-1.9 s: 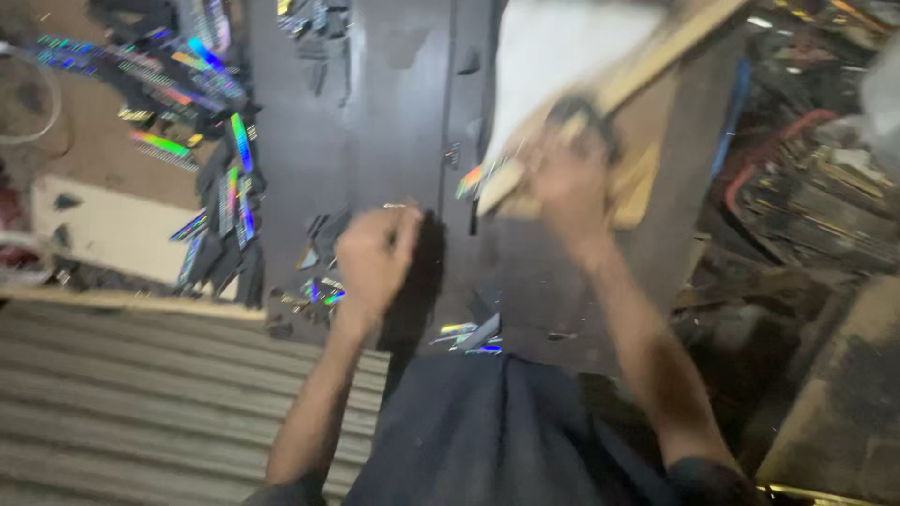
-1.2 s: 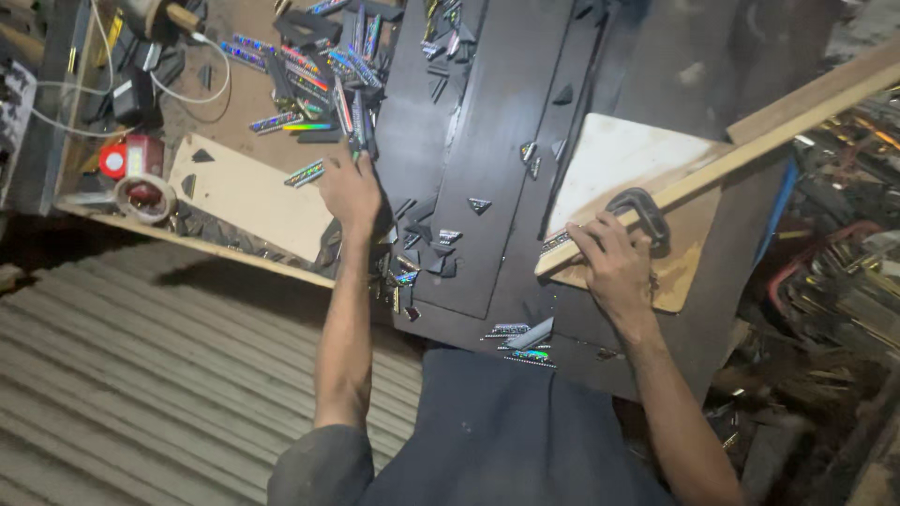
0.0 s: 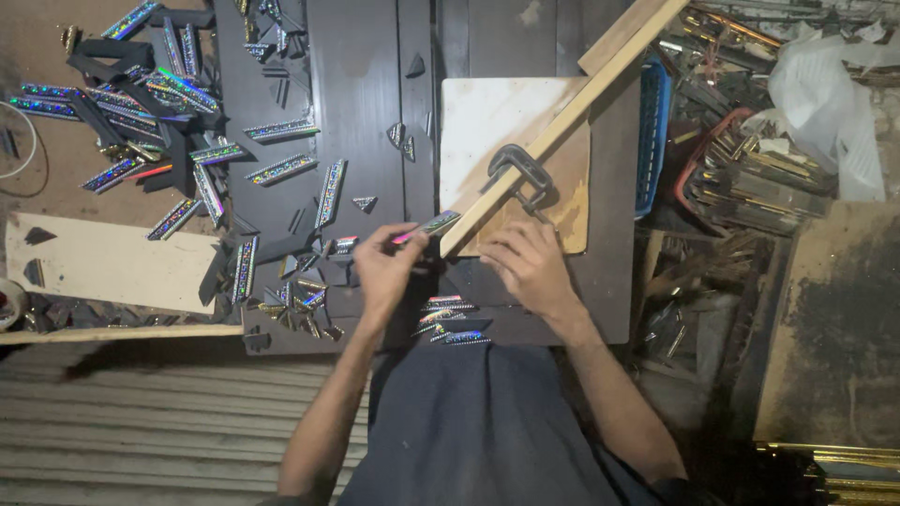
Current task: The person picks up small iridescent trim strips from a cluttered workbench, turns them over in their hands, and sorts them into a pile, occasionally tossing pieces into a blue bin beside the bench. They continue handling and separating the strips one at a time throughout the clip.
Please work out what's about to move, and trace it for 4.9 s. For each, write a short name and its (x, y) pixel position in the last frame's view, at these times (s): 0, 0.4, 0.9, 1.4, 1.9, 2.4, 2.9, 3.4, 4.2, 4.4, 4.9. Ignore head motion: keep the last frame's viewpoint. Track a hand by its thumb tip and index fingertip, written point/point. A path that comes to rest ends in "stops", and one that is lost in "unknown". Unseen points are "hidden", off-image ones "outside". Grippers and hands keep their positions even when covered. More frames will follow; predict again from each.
wooden sliding jig with C-clamp: (517, 169) (518, 170) (516, 177) (515, 173) (515, 173) (515, 154) (518, 171) (518, 172) (518, 68) (517, 166) (519, 163)
iridescent trim strip: (426, 228) (450, 224) (445, 233) hidden hidden hidden hidden hidden hidden hidden hidden
iridescent trim strip: (330, 193) (330, 193) (331, 190) (448, 245) (451, 241) (440, 196) (444, 229) hidden hidden hidden hidden
iridescent trim strip: (281, 131) (281, 131) (281, 131) (281, 131) (281, 131) (281, 131) (302, 164) (460, 266) (449, 125) (451, 219) (441, 288)
iridescent trim strip: hidden hidden hidden (283, 247) (283, 247) (283, 247) (283, 247) (283, 247) (274, 236) (271, 234) (351, 207)
left hand: (421, 232)/(416, 222) (443, 229)/(435, 231) (325, 207)/(312, 208) (439, 253)/(430, 243) (425, 252)/(420, 243) (412, 222)/(405, 217) (285, 178)/(277, 158) (441, 277)/(439, 255) (314, 259)/(310, 227) (289, 248)/(291, 220) (346, 229)/(340, 218)
right hand: (485, 264)/(483, 250) (481, 230)/(465, 204) (483, 229)/(452, 204) (456, 276)/(458, 245) (482, 247)/(474, 213) (479, 194)/(462, 173) (482, 233)/(456, 209) (479, 262)/(467, 241) (478, 136)/(460, 121) (478, 216)/(452, 189) (460, 293)/(453, 276)

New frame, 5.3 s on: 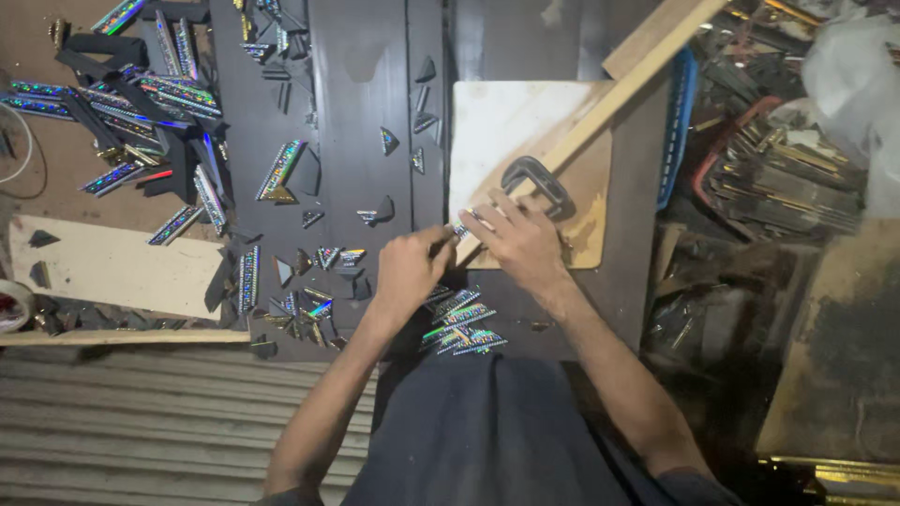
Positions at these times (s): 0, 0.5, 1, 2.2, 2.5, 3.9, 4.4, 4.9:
iridescent trim strip: (281, 169) (287, 159) (381, 234) (444, 289) hidden hidden hidden hidden
iridescent trim strip: (457, 229) (458, 235) (452, 314) hidden hidden hidden hidden hidden
bunch of iridescent trim strips: (461, 323) (461, 323) (461, 323) (462, 318) (472, 317) (426, 284) (455, 312) (447, 323)
left hand: (452, 241)/(449, 231) (288, 168)/(275, 148) (367, 226)/(356, 213) (465, 345)/(457, 290) (470, 349)/(488, 294) (439, 280)/(411, 261) (456, 301)/(447, 267) (455, 305)/(449, 273)
right hand: (490, 234)/(469, 211) (493, 229)/(460, 205) (473, 301)/(468, 291) (466, 267)/(450, 250) (481, 294)/(472, 267) (511, 295)/(518, 280) (467, 309)/(468, 283) (458, 335)/(462, 317)

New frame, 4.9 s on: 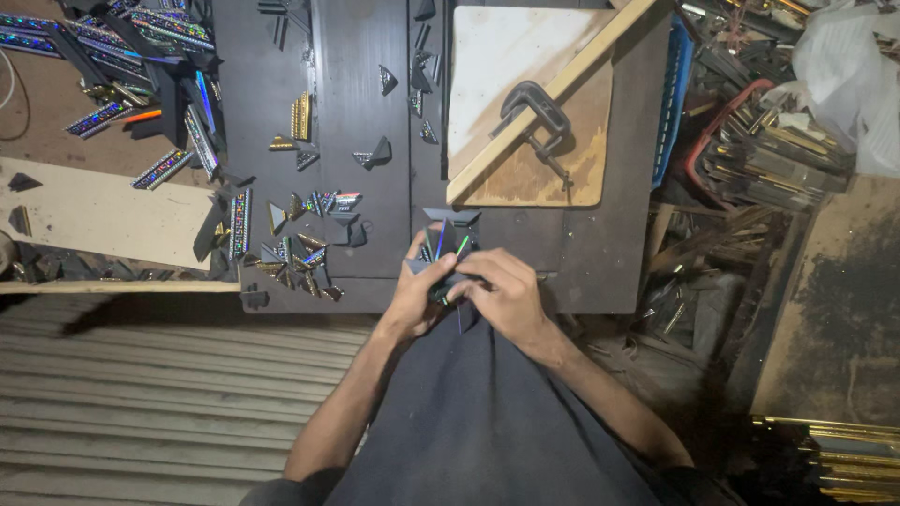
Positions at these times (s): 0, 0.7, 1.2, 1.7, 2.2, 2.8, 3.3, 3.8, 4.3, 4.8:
bunch of iridescent trim strips: (444, 270) (323, 278) (322, 282) (325, 278) (371, 250) (681, 144) hidden hidden hidden hidden
left hand: (452, 256)/(446, 226) (317, 267)/(312, 255) (310, 269)/(299, 265) (308, 250)/(318, 249) (372, 216)/(380, 211) (717, 118)/(678, 114) (591, 199)/(610, 216) (418, 250)/(408, 241) outside/(46, 45) (210, 68)/(163, 26)
right hand: (455, 284)/(460, 264) (443, 283)/(438, 268) (432, 280)/(426, 272) (433, 238)/(429, 230) (565, 233)/(580, 240) (685, 255)/(692, 252) (716, 237)/(724, 232) (584, 115)/(588, 106) (622, 123)/(614, 120) (624, 132)/(613, 132)

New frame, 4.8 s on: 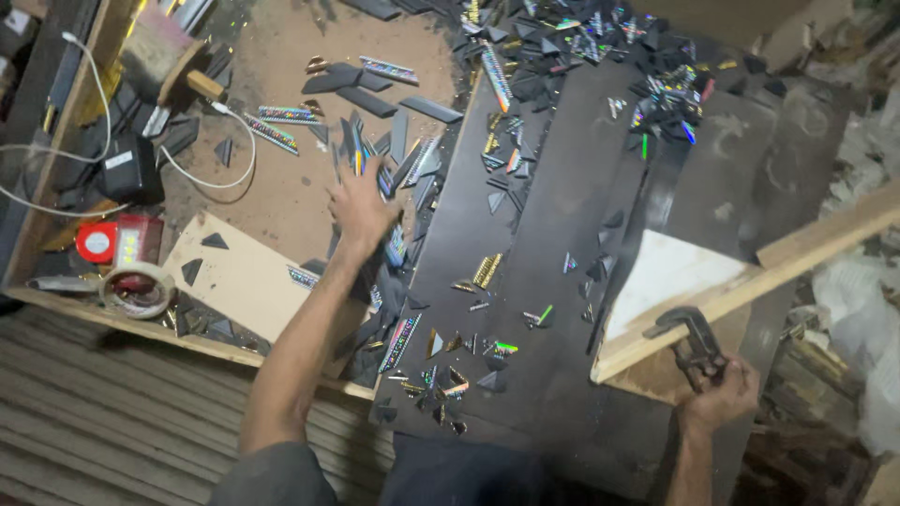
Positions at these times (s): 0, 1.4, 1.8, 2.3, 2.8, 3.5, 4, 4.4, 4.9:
wooden sliding jig with C-clamp: (682, 327) (679, 324) (673, 323) (674, 329) (674, 325) (677, 323) (681, 340) (691, 343) (690, 346)
iridescent trim strip: hidden (465, 261) (518, 290) (534, 333) hidden hidden hidden hidden hidden
iridescent trim strip: hidden hidden hidden hidden hidden (567, 259) (558, 311) (583, 357) (589, 360)
left hand: (404, 196)/(383, 158) (479, 271)/(461, 248) (519, 304)/(509, 276) (534, 333)/(537, 316) (570, 127)/(547, 131) (561, 239)/(568, 228) (548, 328)/(546, 310) (584, 367)/(571, 365) (472, 323)/(461, 298)
right hand: (737, 359)/(726, 354) (692, 337)/(692, 329) (687, 350)/(687, 341) (687, 362)/(684, 353) (685, 357)/(686, 347) (678, 333)/(689, 315) (682, 362)/(694, 350) (615, 373)/(611, 347) (614, 367)/(611, 336)

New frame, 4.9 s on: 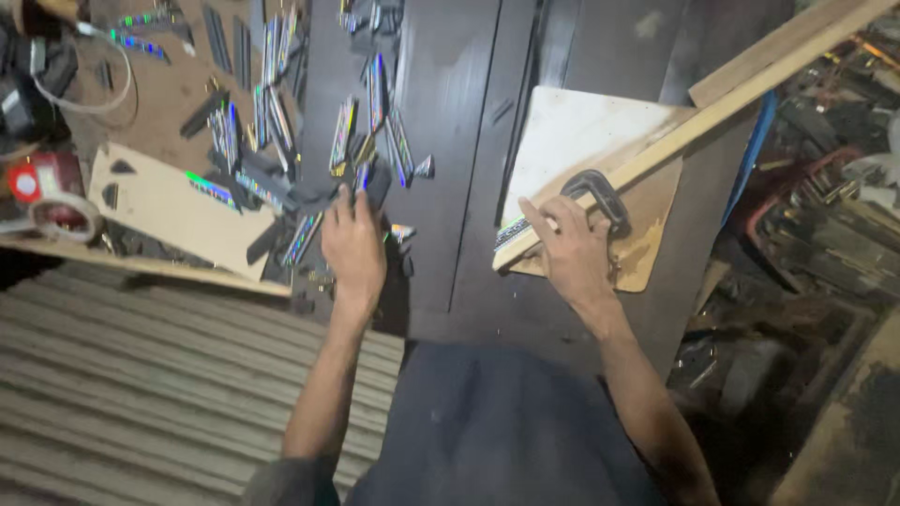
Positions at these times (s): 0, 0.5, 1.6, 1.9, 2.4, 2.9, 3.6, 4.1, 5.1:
wooden sliding jig with C-clamp: (593, 193) (591, 199) (600, 176) (595, 176) (594, 200) (594, 200) (618, 94) (598, 204) (598, 204)
iridescent trim strip: (512, 232) (475, 329) (489, 338) stops
iridescent trim strip: (374, 190) (404, 257) (513, 213) (513, 213) (481, 314) (491, 324) stops
iridescent trim strip: hidden hidden (379, 197) (375, 190) (379, 229) (506, 253) (530, 145) (494, 278) (488, 297)
iridescent trim strip: (357, 202) (357, 202) (357, 202) (357, 202) (357, 202) (357, 202) (368, 192) (375, 186) (497, 275)
left hand: (373, 208)/(353, 183) (376, 223)/(382, 215) (483, 227)/(479, 222) (384, 205)/(360, 186) (407, 229)/(388, 208) (479, 257)/(476, 244) (387, 194)/(362, 173) (386, 197)/(365, 192) (488, 262)/(488, 249)
right hand: (534, 235)/(520, 200) (487, 311)/(488, 286) (545, 209)/(529, 185) (541, 215)/(530, 180) (497, 309)/(490, 286) (542, 252)/(543, 233) (562, 145)/(550, 127) (512, 280)/(503, 265) (502, 289)/(491, 267)

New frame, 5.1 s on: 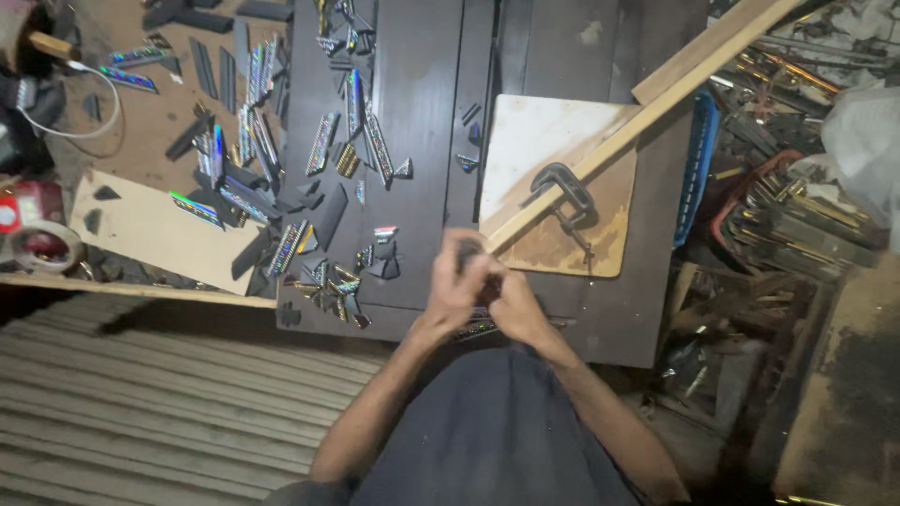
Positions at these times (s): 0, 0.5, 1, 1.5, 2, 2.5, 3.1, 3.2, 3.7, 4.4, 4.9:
wooden sliding jig with C-clamp: (560, 187) (560, 187) (568, 92) (558, 191) (558, 191) (562, 164) (559, 187) (559, 187) (559, 187) (571, 92) (564, 189)
iridescent trim strip: (475, 263) (482, 232) (500, 138) (490, 262) (465, 296) (465, 296) (465, 296) (465, 296) hidden hidden hidden
iridescent trim strip: (329, 215) (329, 215) (329, 201) (347, 194) (437, 224) (487, 199) (493, 247) (490, 268) (484, 273) (475, 279) (475, 279)
iridescent trim strip: (288, 247) (288, 247) (288, 247) (288, 247) (288, 247) (288, 247) (337, 212) (337, 198) (495, 260) (499, 131) (496, 253)
iridescent trim strip: (354, 103) (354, 103) (354, 103) (354, 103) (354, 103) (354, 103) (354, 103) (354, 103) (354, 103) (354, 103) (356, 166)
left hand: (465, 250)/(465, 240) (469, 243)/(466, 232) (349, 211)/(334, 197) (358, 205)/(345, 197) (431, 231)/(425, 221) (451, 239)/(446, 228) (329, 218)/(333, 197) (337, 217)/(337, 194) (475, 269)/(478, 252) (404, 178)/(381, 168) (354, 193)/(342, 182)
right hand: (482, 285)/(470, 264) (524, 248)/(520, 225) (523, 164)/(516, 147) (495, 255)/(490, 242) (519, 273)/(517, 260) (518, 200)/(504, 179) (506, 244)/(499, 229) (493, 263)/(491, 247) (508, 264)/(501, 244) (527, 160)/(515, 140) (508, 252)/(497, 236)

